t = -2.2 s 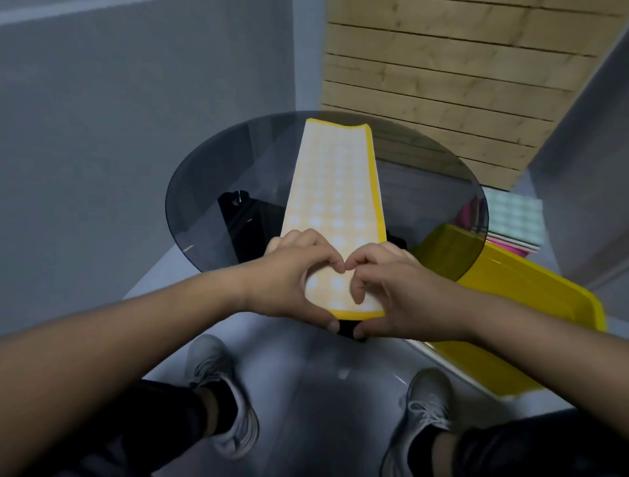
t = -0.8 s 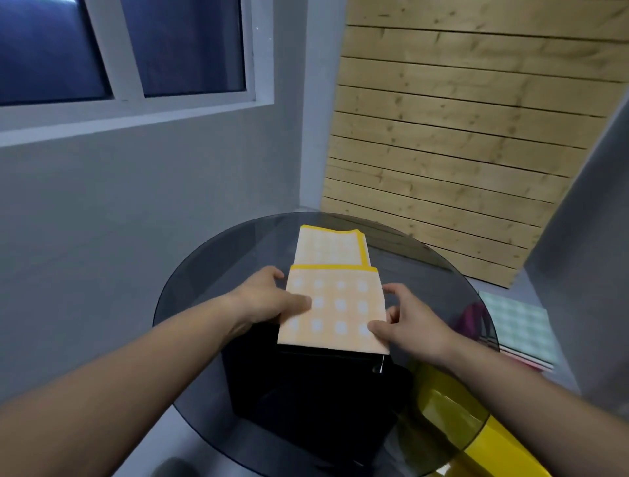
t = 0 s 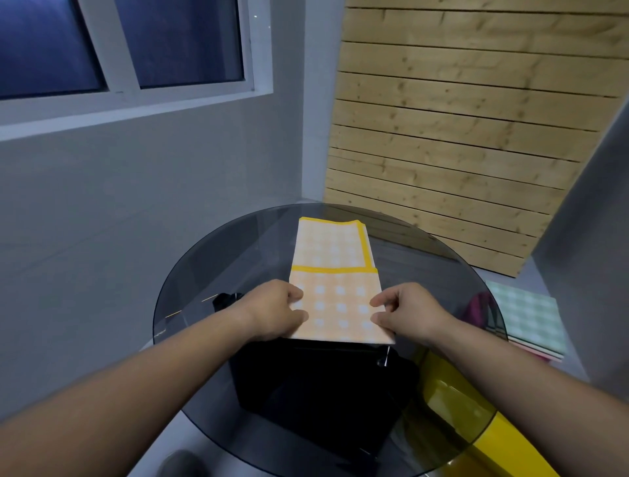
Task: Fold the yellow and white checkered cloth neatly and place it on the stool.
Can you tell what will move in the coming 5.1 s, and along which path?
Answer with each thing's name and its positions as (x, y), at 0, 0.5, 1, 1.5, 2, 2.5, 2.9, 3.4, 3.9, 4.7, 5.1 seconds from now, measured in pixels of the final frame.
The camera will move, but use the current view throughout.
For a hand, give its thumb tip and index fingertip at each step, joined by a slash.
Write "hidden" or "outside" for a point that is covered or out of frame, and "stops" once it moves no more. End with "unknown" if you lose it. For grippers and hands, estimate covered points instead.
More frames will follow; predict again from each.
left hand: (306, 311)/(300, 306) (323, 315)/(318, 295) (325, 317)/(320, 284) (327, 332)/(320, 289) (328, 329)/(321, 288) (328, 319)/(330, 318) (323, 254)/(326, 266) (308, 302)/(296, 286) (302, 300)/(292, 306) (306, 294)/(300, 297) (328, 305)/(322, 273)
right hand: (372, 313)/(371, 301) (356, 315)/(368, 298) (366, 324)/(363, 293) (360, 344)/(358, 313) (357, 341)/(360, 343) (364, 315)/(365, 322) (383, 305)/(378, 284) (376, 303)/(378, 295) (373, 304)/(376, 294) (360, 304)/(362, 300) (335, 309)/(330, 281)

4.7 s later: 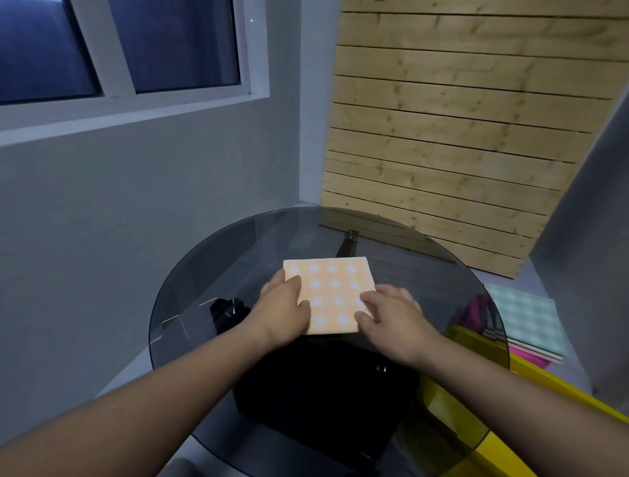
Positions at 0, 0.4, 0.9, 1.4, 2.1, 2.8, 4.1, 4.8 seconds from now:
yellow and white checkered cloth: (329, 294) (328, 295) (328, 295) (328, 295) (334, 296) (381, 294) (535, 309) (530, 313)
left hand: (304, 299)/(298, 303) (327, 310)/(321, 277) (327, 314)/(321, 280) (317, 285)/(318, 260) (292, 281)/(280, 276) (343, 288)/(338, 271) (509, 303)/(502, 301) (510, 310)/(492, 305)
right hand: (359, 309)/(361, 304) (334, 314)/(328, 286) (360, 315)/(361, 285) (331, 281)/(331, 257) (379, 275)/(382, 278) (424, 290)/(429, 273) (560, 319)/(559, 319) (556, 327)/(562, 334)

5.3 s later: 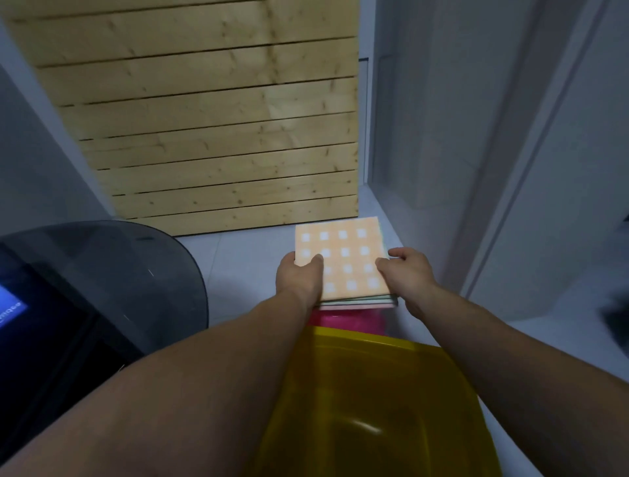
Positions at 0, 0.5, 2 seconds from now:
yellow and white checkered cloth: (342, 259) (360, 358) (334, 454)
stack of folded cloths with green checkered one: (356, 301) (380, 447) hidden
left hand: (316, 256)/(312, 256) (314, 354)/(317, 339) (327, 454)/(285, 423)
right hand: (379, 260)/(390, 251) (409, 363)/(413, 370) (354, 456)/(369, 458)

